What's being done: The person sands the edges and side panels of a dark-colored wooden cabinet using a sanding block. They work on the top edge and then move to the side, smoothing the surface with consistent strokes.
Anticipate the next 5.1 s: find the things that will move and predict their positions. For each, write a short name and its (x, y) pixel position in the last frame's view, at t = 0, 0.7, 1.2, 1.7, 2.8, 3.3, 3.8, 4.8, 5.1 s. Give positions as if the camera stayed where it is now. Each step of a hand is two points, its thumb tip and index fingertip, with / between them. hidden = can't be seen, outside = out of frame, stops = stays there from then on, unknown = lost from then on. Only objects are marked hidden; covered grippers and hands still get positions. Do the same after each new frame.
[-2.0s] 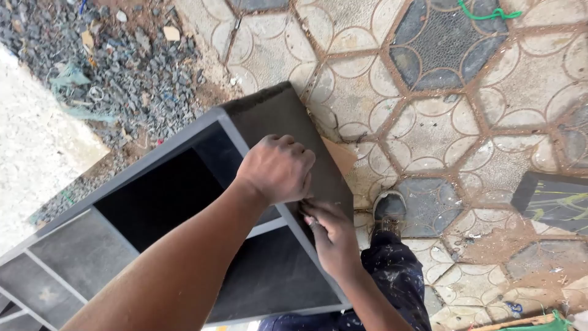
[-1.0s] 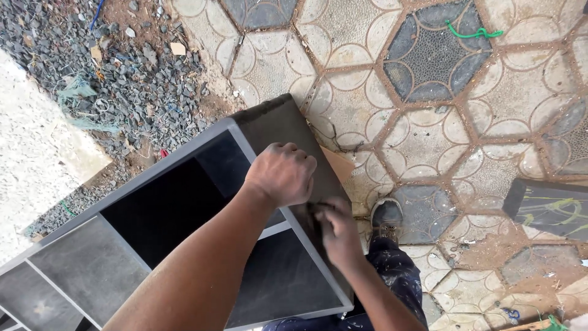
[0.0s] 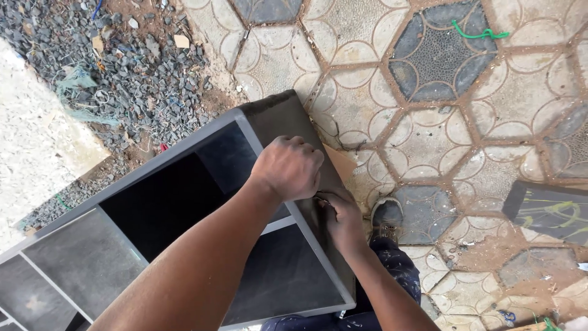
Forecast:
small folded piece of sandpaper: (324, 204) (315, 210) (319, 212) (324, 204) (320, 218) (323, 219) (323, 217) (326, 219) (317, 216)
left hand: (311, 162)/(303, 172) (312, 170)/(304, 174) (309, 169)/(301, 177) (307, 168)/(300, 176) (311, 170)/(305, 171) (321, 162)/(310, 167) (325, 153)/(310, 159) (323, 158)/(309, 161) (322, 159)/(308, 164)
right hand: (325, 200)/(317, 194) (319, 211)/(308, 205) (318, 211)/(309, 208) (326, 204)/(319, 199) (319, 219)/(313, 205) (321, 211)/(310, 201) (324, 218)/(314, 212) (325, 221)/(318, 214) (321, 216)/(311, 216)

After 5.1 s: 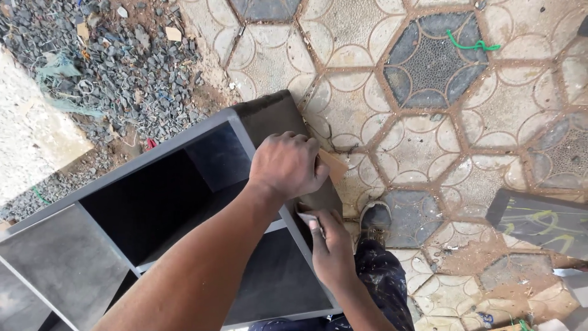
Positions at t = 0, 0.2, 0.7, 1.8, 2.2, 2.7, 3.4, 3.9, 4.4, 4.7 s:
right hand: (314, 219)/(303, 219) (319, 219)/(310, 211) (311, 221)/(309, 201) (322, 220)/(313, 216) (320, 224)/(305, 212) (325, 225)/(311, 209) (327, 231)/(317, 218) (313, 219)/(313, 201) (307, 214)/(304, 192) (311, 229)/(311, 207)

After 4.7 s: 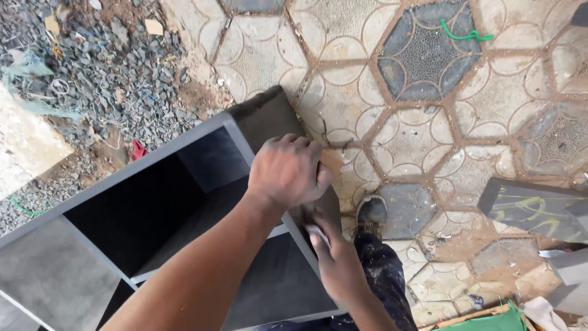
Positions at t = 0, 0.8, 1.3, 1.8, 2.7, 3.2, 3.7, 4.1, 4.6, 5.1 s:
small folded piece of sandpaper: (316, 232) (315, 221) (320, 229) (315, 239) (309, 215) (313, 216) (300, 209) (317, 221) (322, 225) (317, 200)
right hand: (312, 233)/(311, 210) (309, 219)/(304, 201) (312, 226)/(306, 203) (309, 245)/(309, 216) (307, 222)/(303, 195) (308, 218)/(308, 194) (294, 208)/(281, 182) (314, 227)/(309, 197) (321, 229)/(315, 211) (312, 203)/(304, 197)

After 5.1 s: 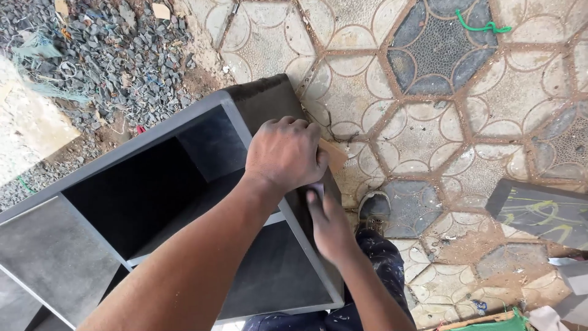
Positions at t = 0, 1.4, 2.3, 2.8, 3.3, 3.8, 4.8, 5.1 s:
small folded piece of sandpaper: (316, 190) (324, 211) (325, 208) (313, 214) (317, 217) (317, 214) (311, 204) (313, 207)
left hand: (316, 150)/(303, 150) (309, 149)/(301, 156) (306, 175)/(301, 183) (316, 157)/(301, 159) (316, 156)/(304, 160) (317, 157)/(306, 157) (319, 159)/(307, 157) (315, 150)/(306, 162)
right hand: (310, 193)/(303, 187) (323, 212)/(316, 193) (324, 208)/(316, 197) (312, 214)/(300, 204) (314, 217)/(303, 210) (313, 215)/(303, 208) (312, 205)/(305, 204) (318, 207)/(305, 202)

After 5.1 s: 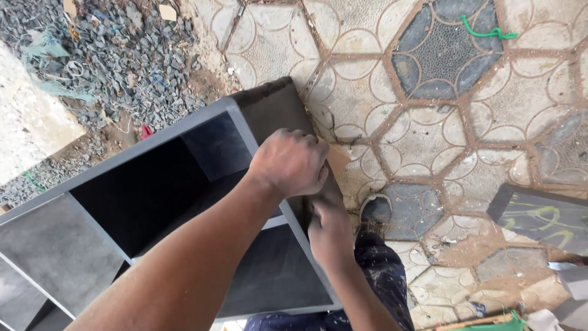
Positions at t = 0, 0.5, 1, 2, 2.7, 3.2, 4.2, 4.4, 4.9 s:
small folded piece of sandpaper: (313, 210) (315, 227) (310, 201) (318, 207) (316, 218) (320, 201) (316, 203) (314, 201) (310, 197)
left hand: (317, 156)/(308, 167) (319, 158)/(307, 164) (310, 155)/(309, 159) (304, 153)/(303, 171) (313, 150)/(304, 168) (314, 154)/(307, 168) (309, 159)/(304, 167) (311, 159)/(305, 161) (314, 148)/(308, 158)
right hand: (318, 210)/(306, 205) (319, 225)/(305, 218) (314, 203)/(313, 208) (314, 207)/(308, 208) (315, 215)/(302, 212) (311, 198)/(306, 195) (308, 185)/(303, 171) (308, 171)/(305, 157) (286, 181)/(286, 164)

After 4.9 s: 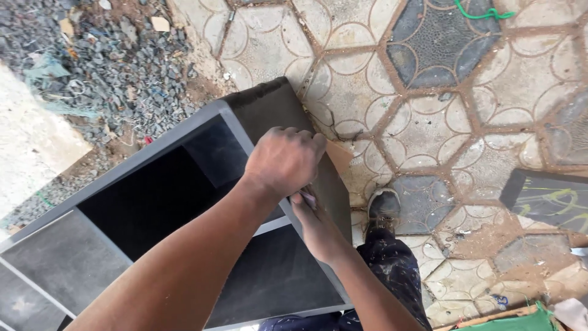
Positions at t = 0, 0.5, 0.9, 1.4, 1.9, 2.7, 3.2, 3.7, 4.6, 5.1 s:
small folded piece of sandpaper: (309, 198) (323, 214) (310, 209) (327, 230) (309, 197) (315, 193) (303, 194) (323, 182) (307, 192) (307, 198)
right hand: (282, 183)/(283, 166) (303, 192)/(307, 182) (294, 207)/(286, 178) (321, 230)/(312, 210) (293, 188)/(300, 170) (305, 189)/(307, 172) (284, 179)/(279, 160) (318, 195)/(311, 177) (294, 187)/(292, 171) (298, 204)/(297, 177)

